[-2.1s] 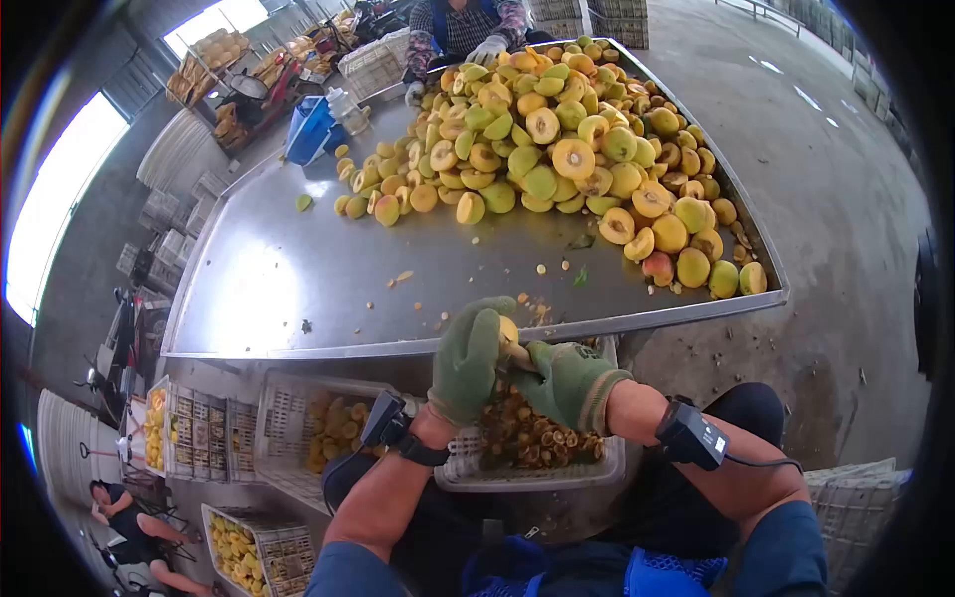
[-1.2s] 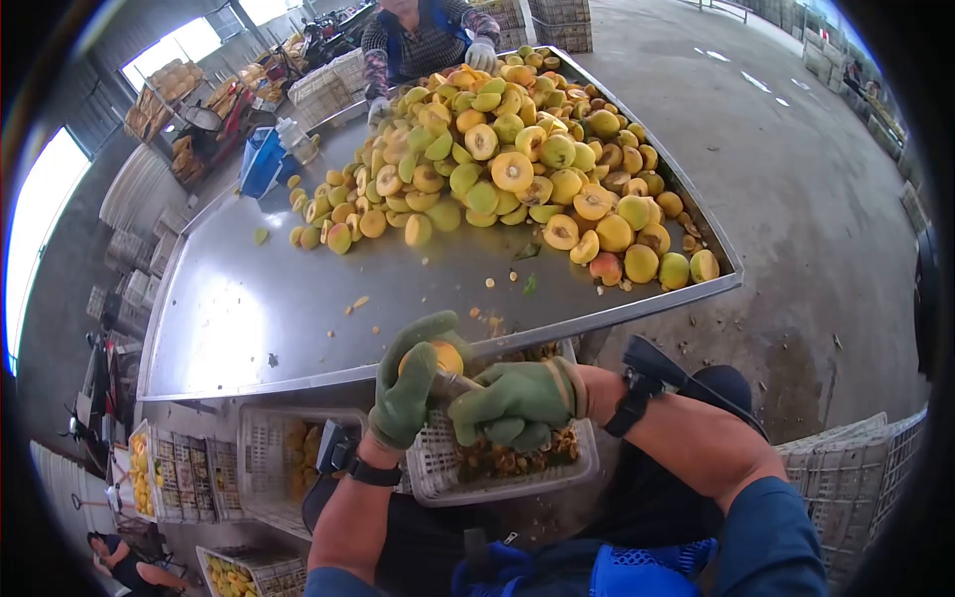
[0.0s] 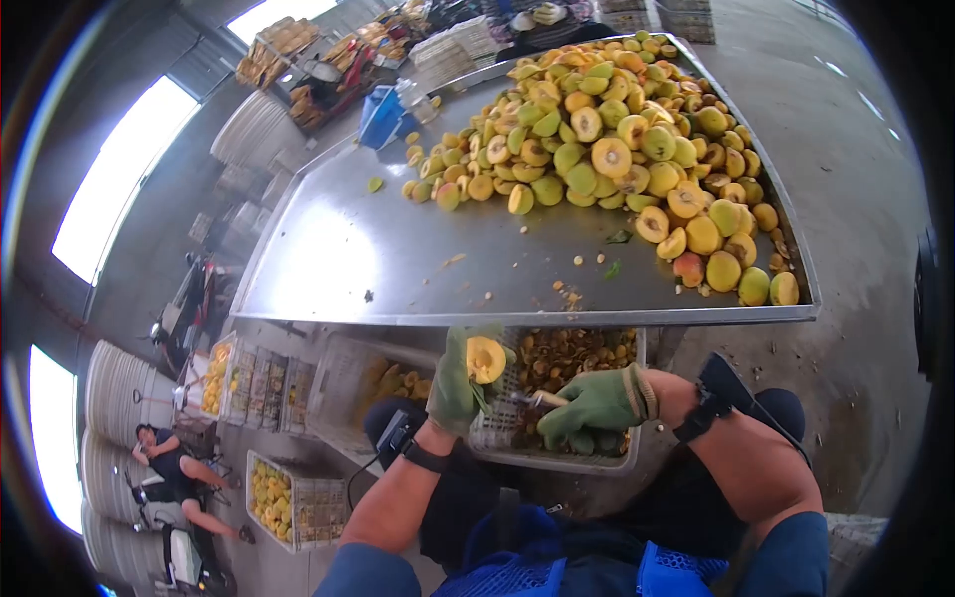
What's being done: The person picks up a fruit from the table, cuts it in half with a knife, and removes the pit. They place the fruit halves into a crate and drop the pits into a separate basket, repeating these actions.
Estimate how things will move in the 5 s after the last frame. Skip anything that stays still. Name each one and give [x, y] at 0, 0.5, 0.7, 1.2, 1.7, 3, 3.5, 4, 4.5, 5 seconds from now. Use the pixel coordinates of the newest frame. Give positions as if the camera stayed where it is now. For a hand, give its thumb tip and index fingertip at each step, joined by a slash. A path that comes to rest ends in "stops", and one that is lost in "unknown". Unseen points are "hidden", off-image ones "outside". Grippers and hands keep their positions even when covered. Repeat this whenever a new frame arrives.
wooden-handled pitting knife: [543, 398] [558, 363] [535, 382] [534, 376] [539, 381] [522, 404] [526, 397] [515, 409] stops
yellow peach half: [483, 360] [451, 367] [500, 369] [512, 365] [525, 373] [500, 372] [504, 378] [497, 381] stops
left hand: [452, 330]/[497, 330] [422, 334]/[462, 333] [469, 338]/[511, 329] [488, 334]/[524, 330] [511, 346]/[530, 340] [502, 394]/[480, 333] [460, 358]/[492, 325] [459, 358]/[481, 326] [457, 376]/[473, 339] [457, 371]/[478, 334]
right hand: [547, 431]/[559, 443] [552, 388]/[570, 383] [537, 405]/[554, 396] [526, 399]/[537, 396] [546, 400]/[552, 388] [521, 391]/[512, 441] [527, 415]/[543, 401] [504, 423]/[514, 428] [499, 416]/[503, 464] [500, 422]/[516, 448]

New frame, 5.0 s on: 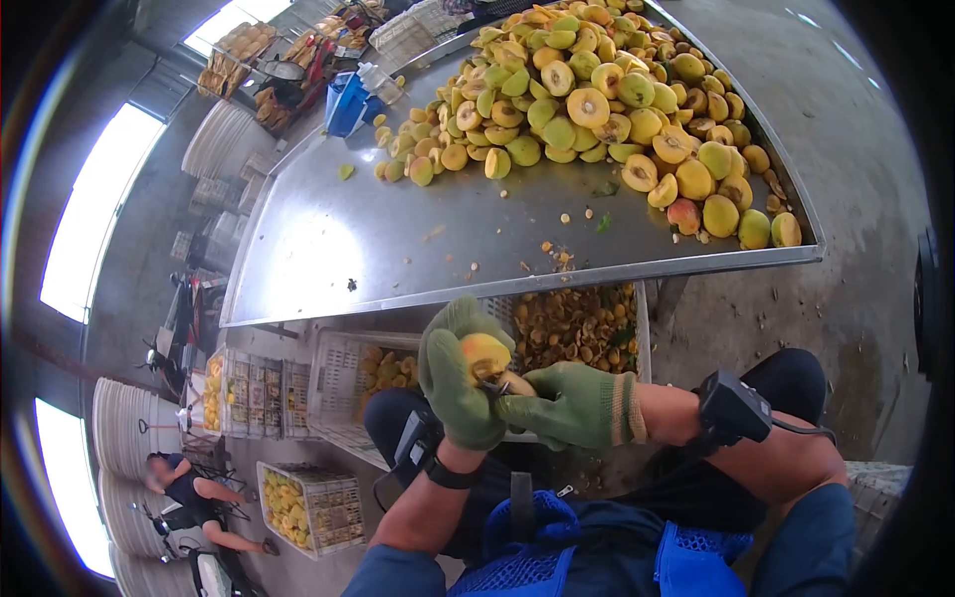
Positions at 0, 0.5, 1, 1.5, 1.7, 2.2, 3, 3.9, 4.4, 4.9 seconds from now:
wooden-handled pitting knife: [512, 385] [517, 368] [523, 373] [528, 365] [528, 362] [524, 365] [552, 344] [710, 186] [671, 226] [521, 279]
yellow peach half: [483, 357] [491, 347] [505, 355] [518, 350] [520, 350] [516, 350] [481, 364] hidden hidden hidden
yellow peach half: [640, 173] [640, 173] [640, 173] [640, 173] [640, 173] [640, 173] [640, 173] [645, 169] [559, 204] [457, 275]
left hand: [445, 349]/[464, 306] [443, 331]/[472, 294] [485, 339]/[489, 300] [497, 320]/[515, 303] [490, 316]/[522, 313] [494, 316]/[525, 326] [447, 329]/[485, 326] [639, 165]/[617, 155] [558, 195]/[573, 200] [447, 258]/[479, 250]
right hand: [501, 401]/[523, 428] [520, 392]/[541, 386] [528, 404]/[542, 379] [561, 382]/[558, 366] [564, 376]/[560, 359] [541, 394]/[561, 352] [540, 359]/[573, 362] [706, 194]/[715, 216] [649, 180]/[606, 198] [503, 294]/[522, 311]

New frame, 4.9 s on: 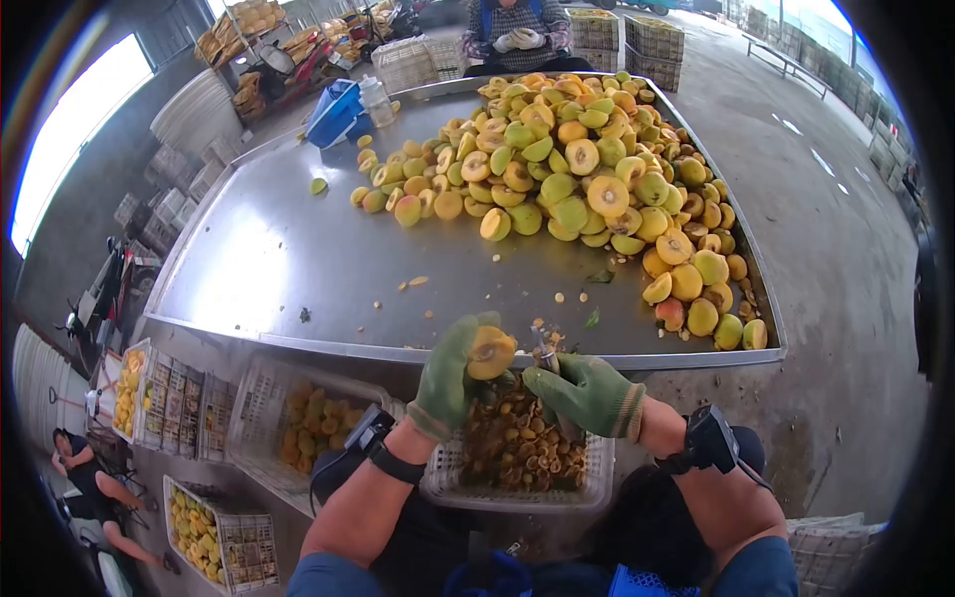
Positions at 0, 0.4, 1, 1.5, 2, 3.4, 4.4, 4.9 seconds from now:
wooden-handled pitting knife: [549, 364] [508, 381] [512, 388] [513, 395] [510, 401] [514, 400] [519, 402] [521, 405]
yellow peach half: [489, 352] [486, 369] [498, 376] [505, 375] [503, 373] [520, 380] [526, 388] [527, 389]
left hand: [464, 326]/[493, 321] [462, 346]/[487, 336] [479, 346]/[504, 347] [478, 350]/[497, 346] [473, 367]/[487, 345] [488, 355]/[514, 354] [504, 366]/[517, 364] [502, 366]/[518, 365]
right hand: [532, 379]/[540, 395] [506, 403]/[514, 392] [512, 406]/[526, 396] [511, 418]/[523, 406] [499, 423]/[505, 429] [509, 422]/[518, 416] [523, 430]/[529, 414] [528, 430]/[533, 421]

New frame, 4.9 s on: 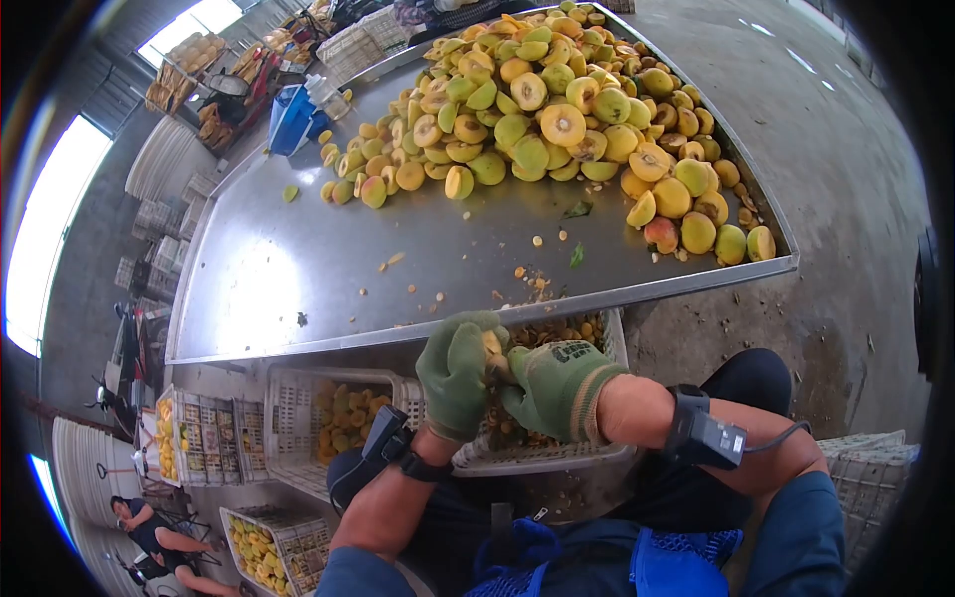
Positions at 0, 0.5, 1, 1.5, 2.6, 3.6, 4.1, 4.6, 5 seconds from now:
wooden-handled pitting knife: [500, 366] [508, 381] [517, 371] [512, 391] [623, 384] [570, 256] [513, 320] [518, 338] [524, 344]
yellow peach half: [491, 349] [496, 359] [497, 354] [503, 370] hidden hidden hidden hidden hidden
yellow peach half: [671, 197] [671, 197] [671, 197] [671, 197] [671, 197] [539, 290] [496, 307] [506, 318] [505, 316]
left hand: [469, 329]/[489, 324] [478, 342]/[496, 332] [477, 342]/[506, 323] [486, 353]/[519, 339] [425, 289]/[420, 279] [538, 291]/[549, 258] [472, 296]/[498, 282] [472, 301]/[499, 288] [475, 300]/[502, 289]
right hand: [510, 391]/[519, 379] [512, 410]/[527, 412] [517, 405]/[540, 420] [513, 423]/[529, 444] [636, 406]/[648, 391] [558, 275]/[555, 287] [509, 339]/[521, 321] [513, 368]/[529, 347] [511, 370]/[523, 396]

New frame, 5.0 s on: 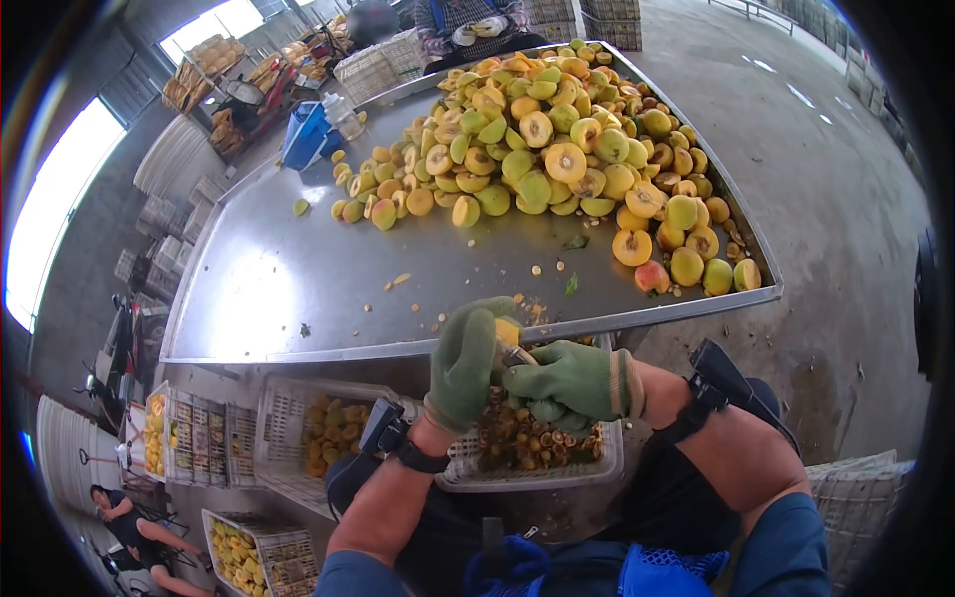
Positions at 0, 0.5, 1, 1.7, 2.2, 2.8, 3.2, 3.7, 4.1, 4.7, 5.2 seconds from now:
wooden-handled pitting knife: [522, 357] [519, 362] [514, 375] [672, 222] [684, 209] [528, 318] [502, 350] [501, 370] [510, 362] [511, 375] [502, 384]
yellow peach half: [504, 336] [496, 355] [483, 353] hidden hidden hidden hidden hidden hidden hidden hidden
yellow peach half: [633, 246] [633, 246] [633, 246] [633, 246] [633, 270] [489, 320] [476, 338] [488, 340] [492, 342] [497, 349] [492, 356]
left hand: [480, 316]/[503, 309] [473, 320]/[513, 309] [449, 337]/[490, 306] [378, 345]/[373, 336] [650, 265]/[626, 248] [487, 323]/[490, 297] [453, 317]/[478, 311] [461, 323]/[475, 308] [469, 339]/[476, 307] [474, 339]/[481, 311] [455, 340]/[483, 312]
right hand: [509, 379]/[519, 404] [520, 388]/[530, 420] [520, 397]/[535, 427] [660, 236]/[667, 245] [670, 222]/[667, 243] [522, 342]/[519, 340] [500, 369]/[509, 352] [496, 388]/[500, 376] [511, 396]/[512, 415] [514, 410]/[516, 425] [512, 412]/[513, 437]

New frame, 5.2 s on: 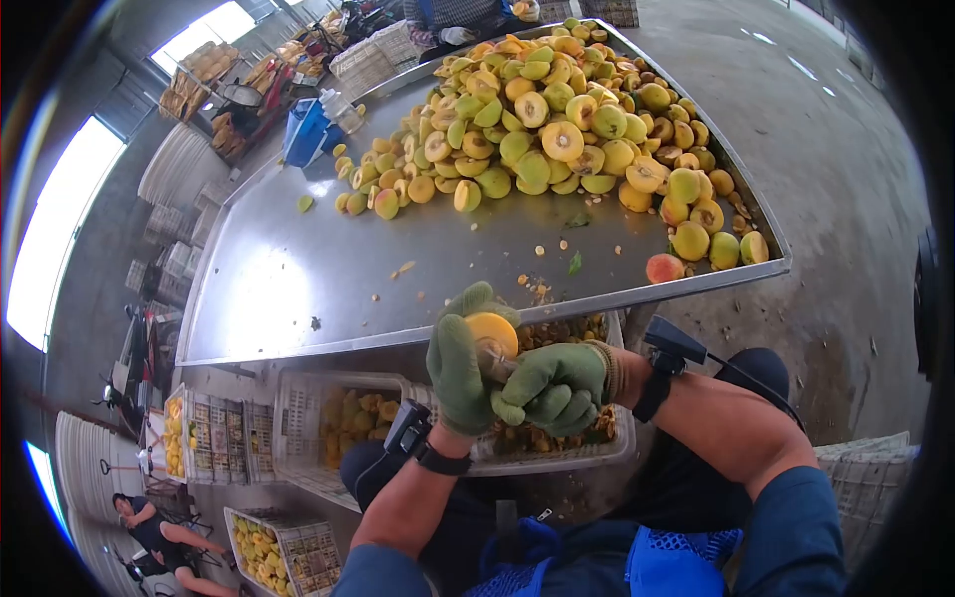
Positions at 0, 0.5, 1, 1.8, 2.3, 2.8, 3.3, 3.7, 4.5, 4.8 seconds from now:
wooden-handled pitting knife: [501, 366] [523, 388] [535, 350] [555, 283] [591, 247] [756, 198] [765, 152] [538, 283] [497, 324] [499, 324]
yellow peach half: [491, 337] [428, 359] hidden hidden hidden hidden hidden hidden hidden hidden
yellow peach half: [467, 197] [467, 197] [467, 197] [496, 269] [549, 266] [738, 211] stops
yellow peach half: [689, 240] [689, 240] [689, 240] [689, 240] [689, 240] [689, 240] [612, 220] [496, 282] [481, 314] [478, 307]
left hand: [452, 323]/[481, 294] [392, 341]/[428, 325] [431, 242]/[413, 236] [515, 291]/[479, 232] [530, 324]/[513, 277] [678, 250]/[676, 219] [619, 203]/[625, 199] [488, 263]/[515, 253] [464, 289]/[489, 277] [472, 289]/[483, 271]
right hand: [512, 393]/[514, 418] [522, 393]/[556, 403] [554, 425]/[577, 416] [539, 294]/[555, 305] [571, 255]/[565, 273] [743, 206]/[752, 212] [749, 154]/[743, 170] [530, 303]/[543, 298] [491, 343]/[497, 338] [495, 346]/[487, 343]

